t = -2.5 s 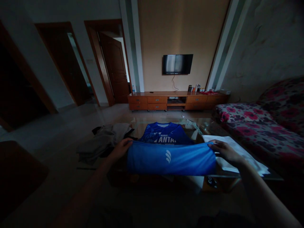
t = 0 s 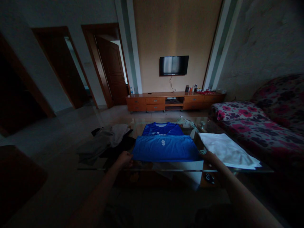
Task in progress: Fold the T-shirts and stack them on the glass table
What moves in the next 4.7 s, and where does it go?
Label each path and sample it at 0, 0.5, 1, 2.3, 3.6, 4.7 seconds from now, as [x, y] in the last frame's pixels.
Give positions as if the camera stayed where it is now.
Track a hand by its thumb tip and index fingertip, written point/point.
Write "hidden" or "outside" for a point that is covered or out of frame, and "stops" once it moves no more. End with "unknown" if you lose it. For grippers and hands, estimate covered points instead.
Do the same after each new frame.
left hand: [134, 154]/[132, 157] [133, 158]/[131, 158] [132, 162]/[130, 162] [149, 146]/[151, 144] [138, 139]/[141, 136] [156, 157]/[155, 155]
right hand: [198, 155]/[200, 154] [201, 158]/[204, 159] [203, 159]/[205, 160] [173, 147]/[172, 145] [191, 137]/[186, 136] [176, 156]/[173, 151]

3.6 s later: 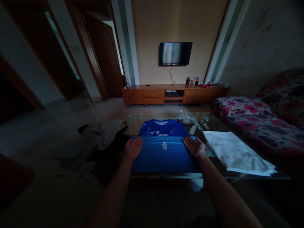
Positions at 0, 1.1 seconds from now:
left hand: [133, 138]/[137, 135] [155, 161]/[154, 159]
right hand: [195, 137]/[189, 135] [178, 160]/[175, 154]

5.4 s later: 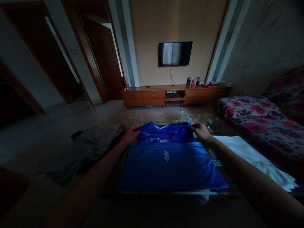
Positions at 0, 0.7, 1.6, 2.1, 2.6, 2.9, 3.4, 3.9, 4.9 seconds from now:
blue T-shirt: [168, 158] [169, 169] [170, 170] [170, 166] stops
left hand: [140, 131]/[141, 130] [140, 174]/[146, 169] [145, 183]/[150, 181] [140, 171]/[145, 161] [141, 162]/[142, 155] [143, 154]/[144, 146] [147, 153]/[145, 144] [161, 155]/[160, 144] [144, 152]/[140, 142]

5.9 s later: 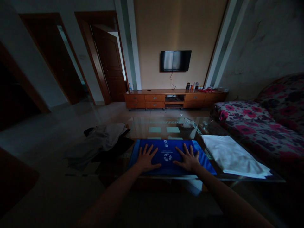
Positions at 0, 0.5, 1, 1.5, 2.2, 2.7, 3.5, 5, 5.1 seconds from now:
left hand: [161, 166]/[158, 149] [153, 160]/[148, 148] [152, 157]/[150, 146] [147, 153]/[144, 144] [144, 146]/[141, 139] [157, 154]/[157, 145] [151, 151]/[149, 143] [144, 150]/[145, 146] [145, 150]/[146, 145]
right hand: [174, 161]/[178, 147] [185, 155]/[190, 146] [186, 152]/[191, 144] [191, 152]/[195, 145] [186, 145]/[191, 139] [172, 152]/[173, 144] [170, 152]/[174, 143] [149, 147]/[149, 140] [146, 145]/[146, 137]

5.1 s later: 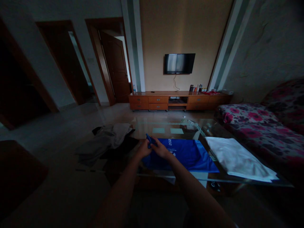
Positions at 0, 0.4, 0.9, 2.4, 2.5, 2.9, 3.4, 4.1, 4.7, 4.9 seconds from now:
blue T-shirt: [179, 155] [180, 155] [183, 155] [192, 155] [193, 155] [191, 155] [184, 152] [174, 160] [170, 155] [172, 154]
left hand: [150, 149]/[151, 145] [150, 151]/[152, 146] [143, 144]/[144, 141] [148, 143]/[149, 141] [148, 143]/[149, 141] [150, 142]/[151, 142] [164, 144]/[165, 138] [172, 147]/[171, 144] [165, 137]/[163, 138] [164, 136]/[161, 138]
right hand: [151, 144]/[151, 137] [150, 146]/[148, 143] [154, 145]/[153, 136] [203, 152]/[200, 144] [202, 151]/[203, 144] [198, 144]/[197, 148] [180, 137]/[181, 136] [175, 143]/[171, 141] [183, 150]/[181, 149] [188, 149]/[188, 149]

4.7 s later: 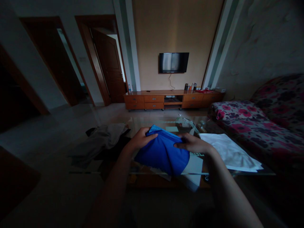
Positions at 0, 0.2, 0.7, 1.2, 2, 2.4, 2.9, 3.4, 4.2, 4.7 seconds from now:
blue T-shirt: [163, 152] [165, 151] [168, 145] [165, 154] [166, 157] [165, 136] [165, 156] [164, 154] [161, 152] [161, 152]
left hand: [158, 135]/[156, 136] [157, 134]/[154, 137] [153, 134]/[151, 136] [152, 135]/[149, 138] [151, 134]/[147, 137] [151, 133]/[148, 135] [155, 139]/[151, 141] [152, 138]/[150, 138] [160, 146]/[158, 139] [159, 150]/[156, 142]
right hand: [176, 147]/[174, 146] [180, 146]/[180, 145] [186, 134]/[186, 134] [183, 134]/[184, 134] [182, 132]/[183, 133] [183, 130]/[183, 130] [177, 137]/[178, 138] [176, 137]/[177, 135] [162, 145]/[164, 139] [163, 147]/[168, 140]

